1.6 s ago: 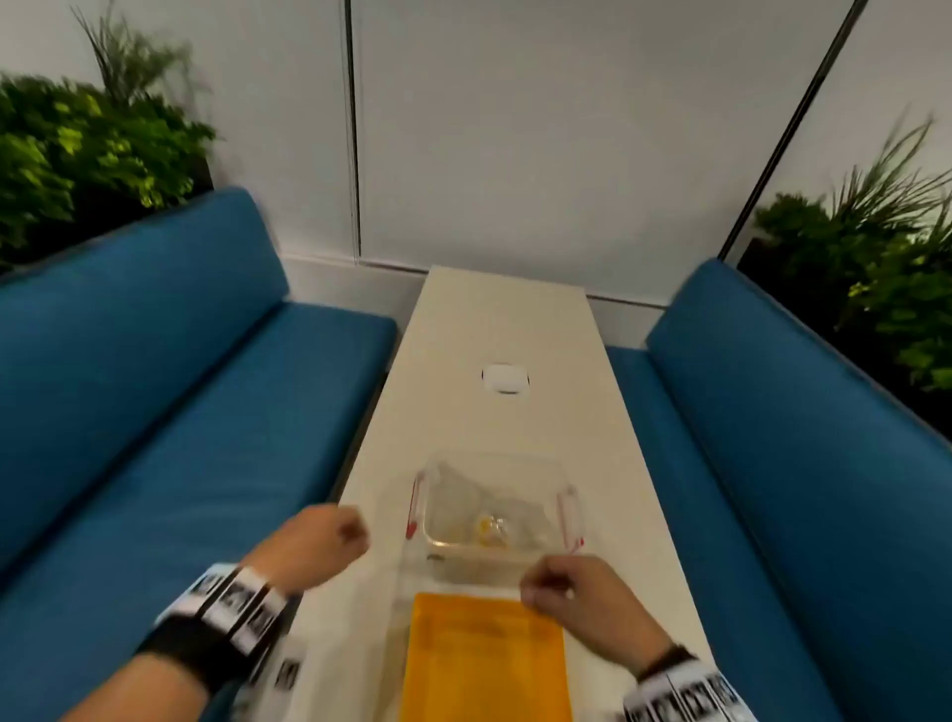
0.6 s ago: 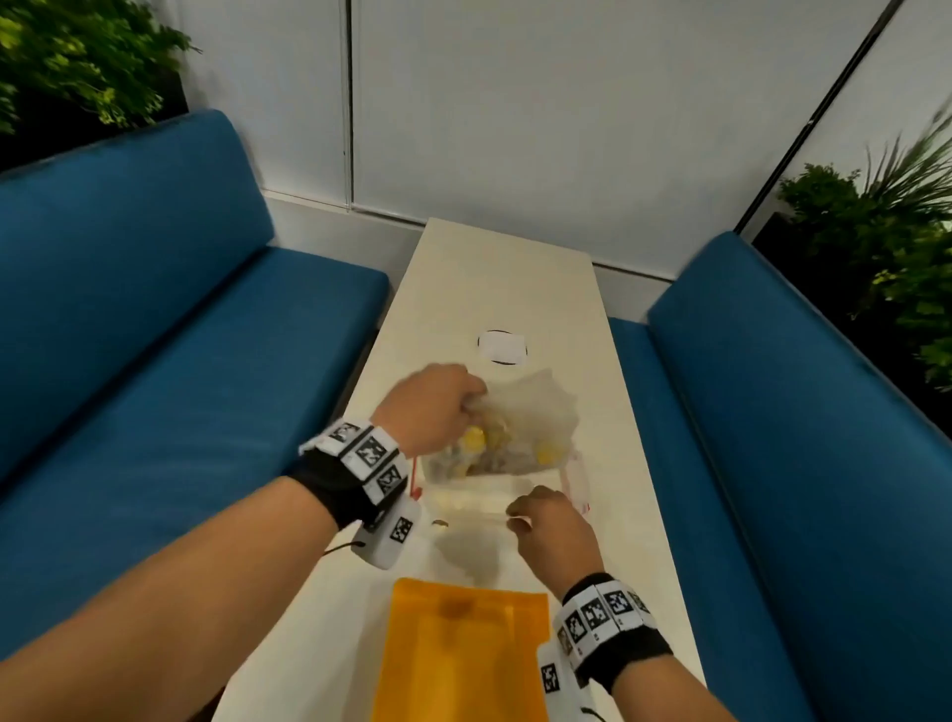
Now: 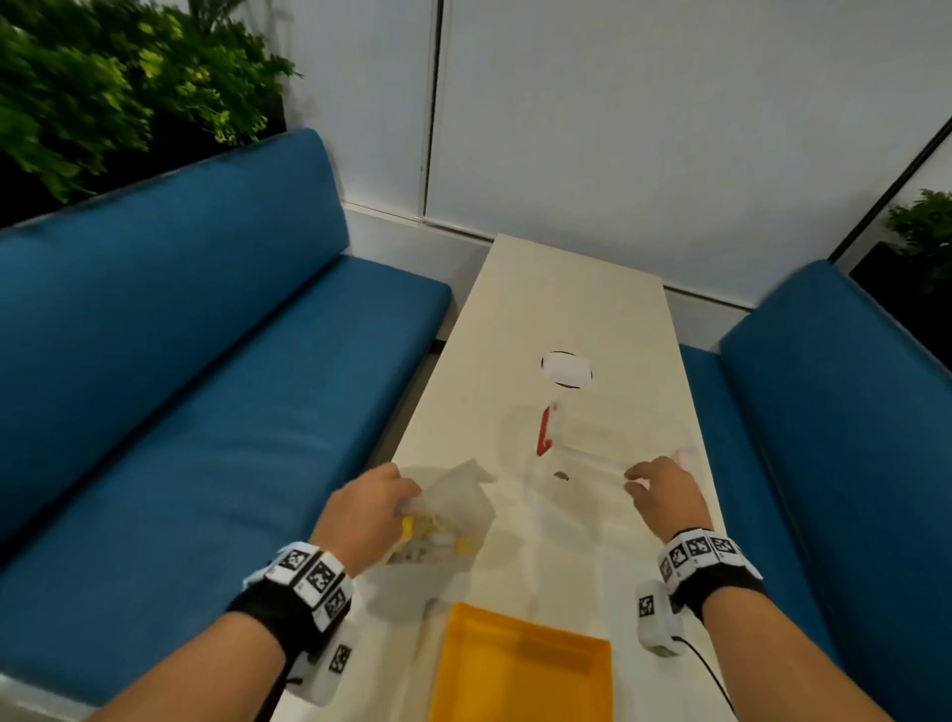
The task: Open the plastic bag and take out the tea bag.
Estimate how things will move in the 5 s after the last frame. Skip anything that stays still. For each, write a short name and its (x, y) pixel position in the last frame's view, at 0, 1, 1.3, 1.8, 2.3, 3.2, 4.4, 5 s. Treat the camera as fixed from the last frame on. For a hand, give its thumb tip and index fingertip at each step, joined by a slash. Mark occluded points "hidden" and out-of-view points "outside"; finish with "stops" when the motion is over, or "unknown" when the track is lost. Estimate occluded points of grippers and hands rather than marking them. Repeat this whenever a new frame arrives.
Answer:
translucent plastic bag: (442, 521) (424, 508) (418, 505) (365, 532) (401, 518) (412, 434) (443, 512) (436, 510)
left hand: (399, 503)/(419, 490) (363, 494)/(352, 463) (344, 443)/(346, 438) (344, 461)/(335, 445) (319, 452)/(320, 445) (358, 342)/(366, 352) (379, 482)/(412, 484) (404, 498)/(402, 510)
right hand: (632, 483)/(628, 476) (492, 466)/(492, 427) (520, 441)/(515, 441) (347, 453)/(353, 454) (559, 470)/(559, 470) (508, 356)/(498, 356) (509, 522)/(501, 512) (504, 491)/(490, 494)

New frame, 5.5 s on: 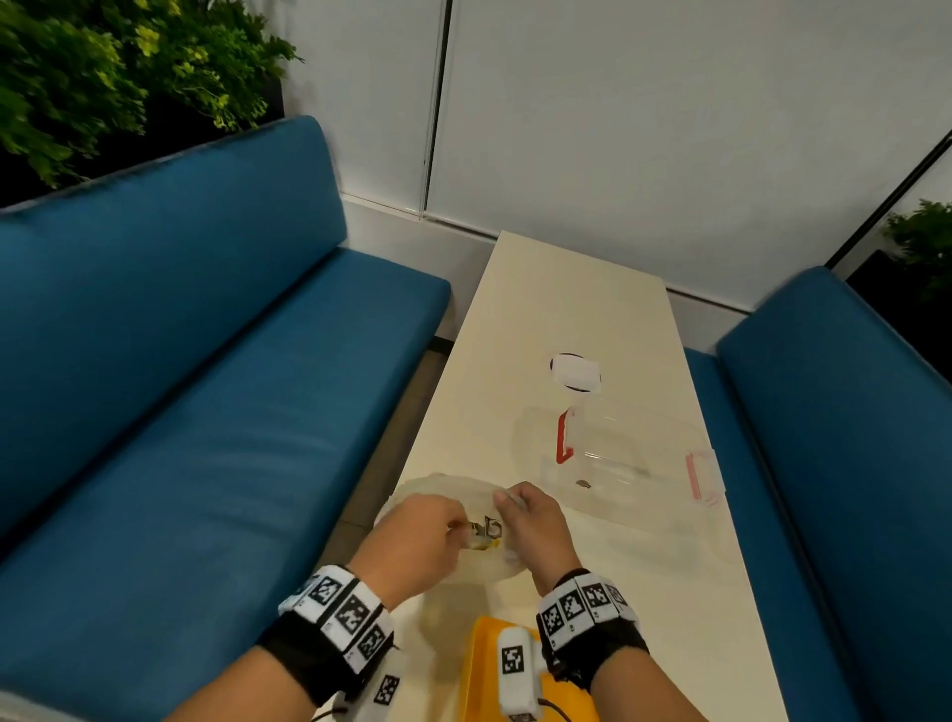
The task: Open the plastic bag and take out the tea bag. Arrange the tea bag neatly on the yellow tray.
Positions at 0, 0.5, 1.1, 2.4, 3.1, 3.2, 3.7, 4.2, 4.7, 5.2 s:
translucent plastic bag: (464, 518) (466, 513) (470, 496) (478, 505) (479, 499) (480, 495) (491, 491) (489, 520) (469, 514) (469, 514)
handful of tea bags: hidden hidden hidden hidden hidden hidden (497, 491) (464, 494) (434, 564) (432, 622)
left hand: (462, 526)/(472, 525) (471, 536)/(466, 492) (491, 535)/(494, 529) (489, 530)/(518, 495) (504, 502)/(502, 502) (504, 497)/(501, 499) (480, 492)/(501, 484) (472, 499)/(479, 471) (450, 568)/(450, 534) (449, 634)/(456, 599)
right hand: (498, 493)/(501, 513) (513, 508)/(519, 496) (526, 512)/(523, 501) (544, 518)/(533, 504) (551, 502)/(537, 488) (552, 497)/(540, 483) (544, 480)/(539, 466) (524, 498)/(533, 490) (477, 614)/(481, 564) (469, 543)/(464, 536)

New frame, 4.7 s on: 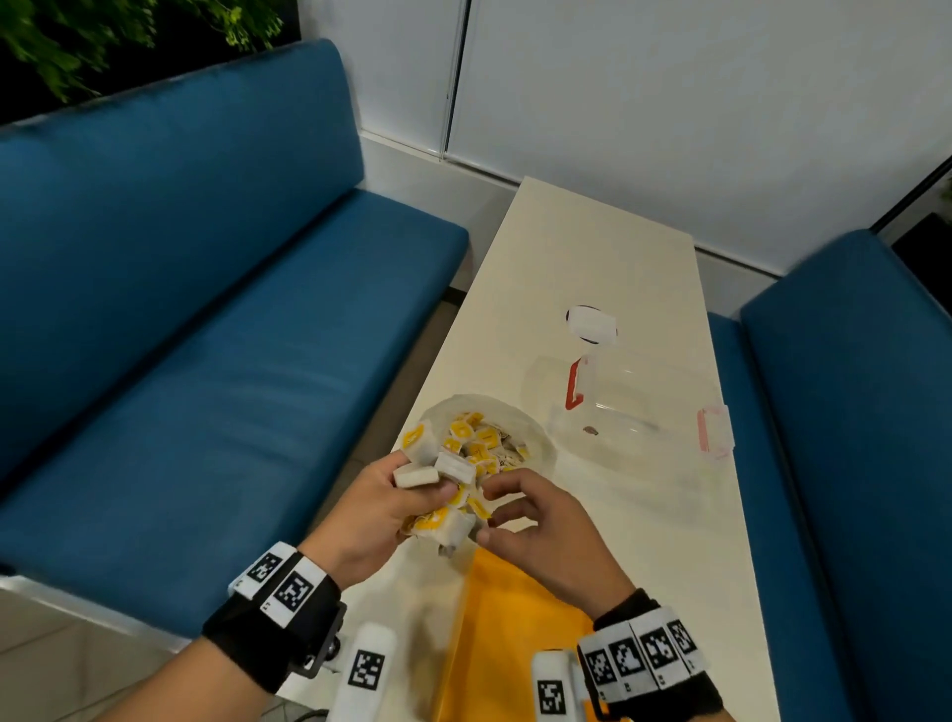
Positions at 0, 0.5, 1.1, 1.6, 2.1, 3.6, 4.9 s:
handful of tea bags: (437, 488) (433, 542) (422, 576) (413, 586) (414, 601) (390, 578) (386, 588)
tea bag with yellow tag: hidden hidden (435, 488) (497, 588) (484, 565) hidden (458, 550)
tea bag with yellow tag: hidden hidden hidden hidden hidden (426, 581) (479, 597)
left hand: (453, 492)/(455, 463) (449, 554)/(457, 523) (436, 573)/(445, 539) (428, 580)/(431, 548) (431, 596)/(434, 566) (401, 565)/(412, 547) (398, 579)/(410, 563)
right hand: (476, 535)/(484, 490) (473, 470)/(468, 464) (437, 484)/(433, 484) (513, 567)/(500, 576) (499, 557)/(494, 560) (444, 577)/(437, 574) (483, 594)/(488, 597)

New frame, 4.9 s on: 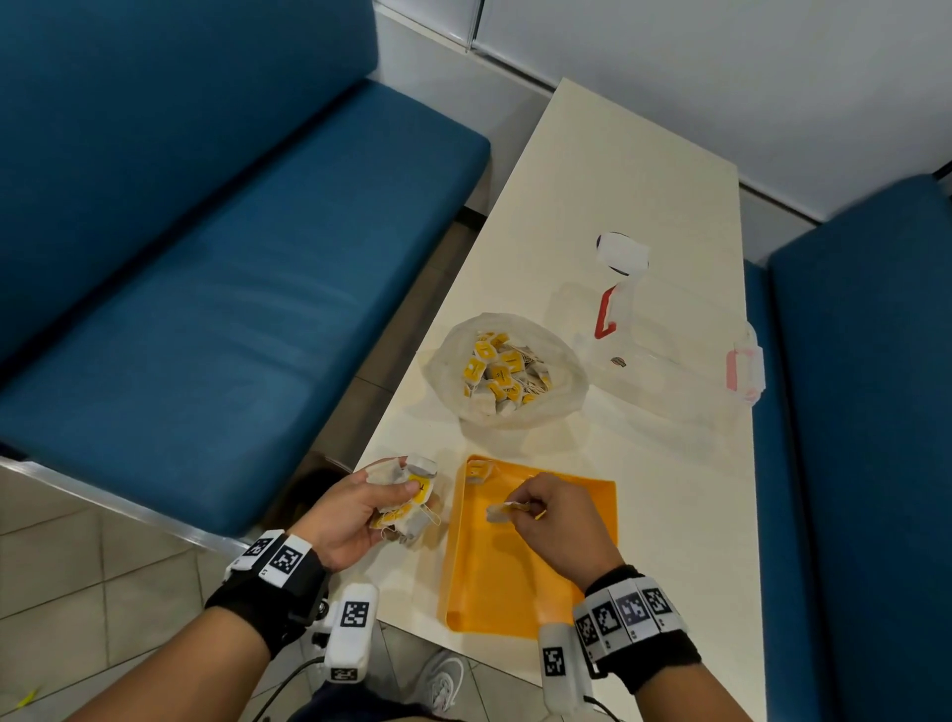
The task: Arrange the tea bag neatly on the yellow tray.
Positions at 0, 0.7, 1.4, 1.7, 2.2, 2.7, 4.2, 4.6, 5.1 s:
tea bag with yellow tag: (498, 512) (481, 487) (480, 477) (481, 480) hidden hidden (478, 475) stops
tea bag with yellow tag: hidden hidden hidden hidden hidden (449, 486) (492, 511) (479, 497) (477, 492)
left hand: (418, 489)/(428, 475) (418, 487)/(426, 469) (418, 490)/(425, 468) (418, 490)/(428, 471) (433, 492)/(442, 472) (427, 491)/(436, 466) (418, 506)/(428, 474) stops
right hand: (502, 510)/(508, 513) (495, 481)/(490, 467) (495, 478)/(491, 477) (486, 472)/(503, 480) (433, 479)/(416, 440) (445, 485)/(445, 474) (502, 513)/(506, 506) (486, 499)/(488, 492) (481, 489)/(486, 486)

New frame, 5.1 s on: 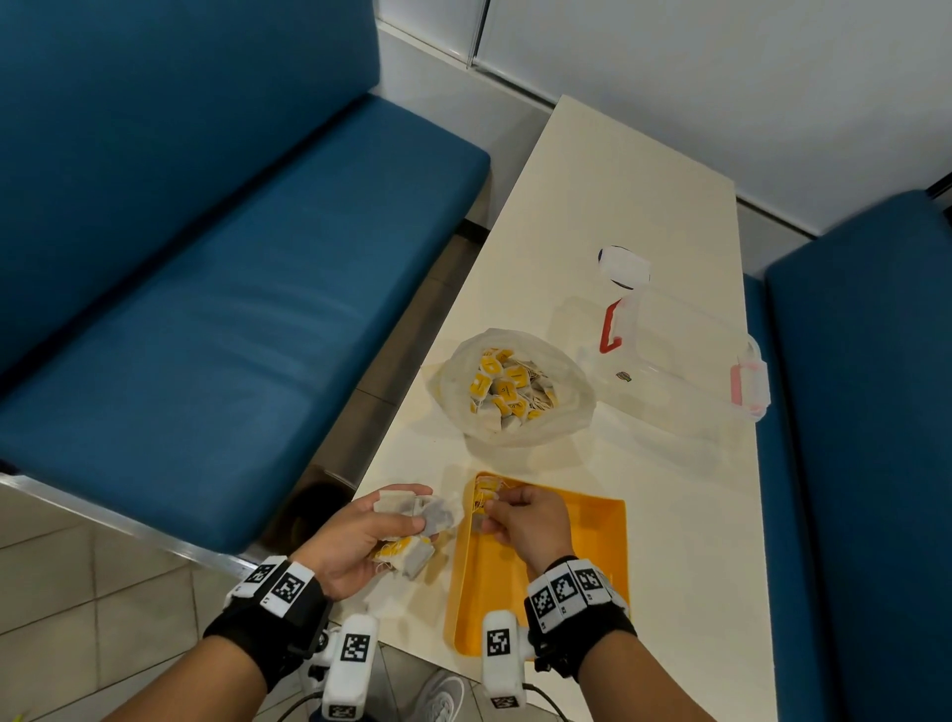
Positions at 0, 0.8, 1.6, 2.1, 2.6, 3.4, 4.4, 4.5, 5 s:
handful of tea bags: (412, 533) (413, 528) (411, 528) (417, 537) (426, 546) (428, 500) (422, 509) stops
tea bag with yellow tag: hidden (456, 510) (499, 488) (487, 546) (482, 522) hidden hidden hidden hidden
tea bag with yellow tag: hidden hidden hidden hidden hidden hidden (459, 503) (466, 509) (497, 508)
left hand: (424, 530)/(433, 496) (437, 519)/(447, 488) (431, 524)/(438, 492) (441, 532)/(446, 503) (449, 543)/(457, 514) (445, 485)/(451, 458) (433, 491)/(446, 474) (436, 493)/(441, 474) (432, 505)/(439, 472)
right hand: (487, 506)/(493, 503) (480, 504)/(462, 496) (522, 500)/(522, 496) (499, 534)/(501, 533) (492, 510)/(491, 509) (453, 527)/(467, 493) (466, 516)/(453, 487) (472, 517)/(450, 496) (499, 510)/(495, 492)

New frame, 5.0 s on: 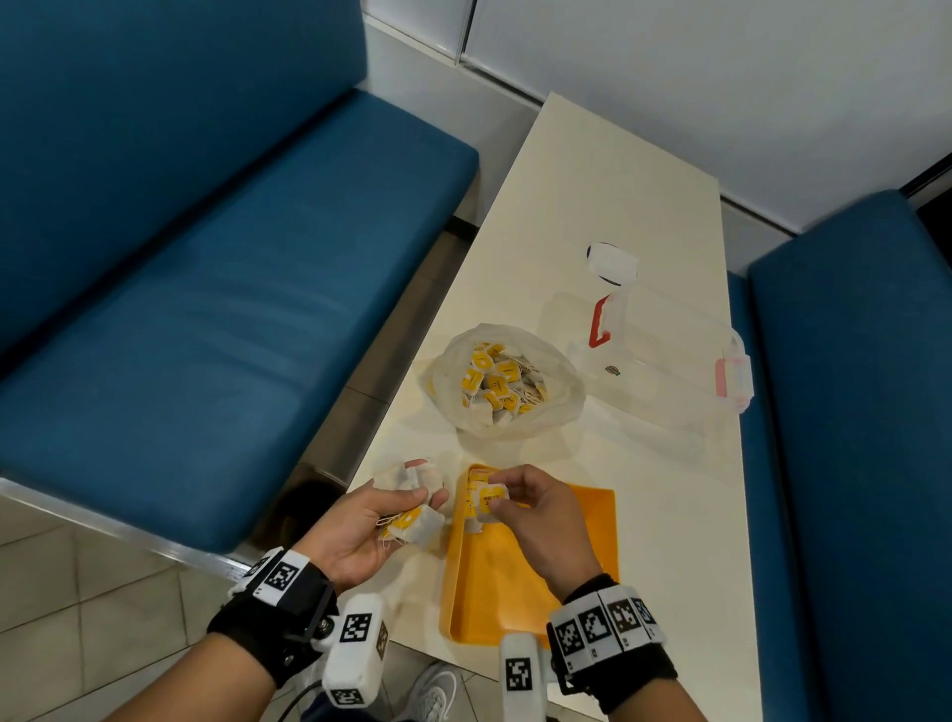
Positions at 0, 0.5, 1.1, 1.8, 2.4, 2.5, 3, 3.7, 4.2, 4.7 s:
handful of tea bags: (411, 503) (415, 528) (419, 543) (424, 550) (411, 531) (411, 522) (405, 516) (404, 524) (423, 537) (426, 541)
tea bag with yellow tag: (489, 500) (491, 537) (477, 528) (479, 522) hidden hidden hidden (474, 521) stops
tea bag with yellow tag: hidden hidden hidden hidden hidden hidden (432, 522) (505, 511) (479, 549) (476, 542)
left hand: (426, 498)/(432, 465) (433, 522)/(439, 489) (440, 545)/(444, 507) (445, 558)/(451, 520) (429, 498)/(438, 484) (431, 488)/(443, 478) (425, 479)/(439, 470) (437, 497)/(431, 485) (467, 549)/(450, 518) (467, 558)/(452, 525)
right hand: (492, 502)/(488, 484) (500, 533)/(507, 530) (478, 524)/(484, 516) (480, 513)/(486, 503) (441, 511)/(458, 497) (422, 533)/(434, 511) (426, 527)/(429, 514) (507, 519)/(511, 517) (483, 545)/(486, 540) (476, 536)/(477, 534)

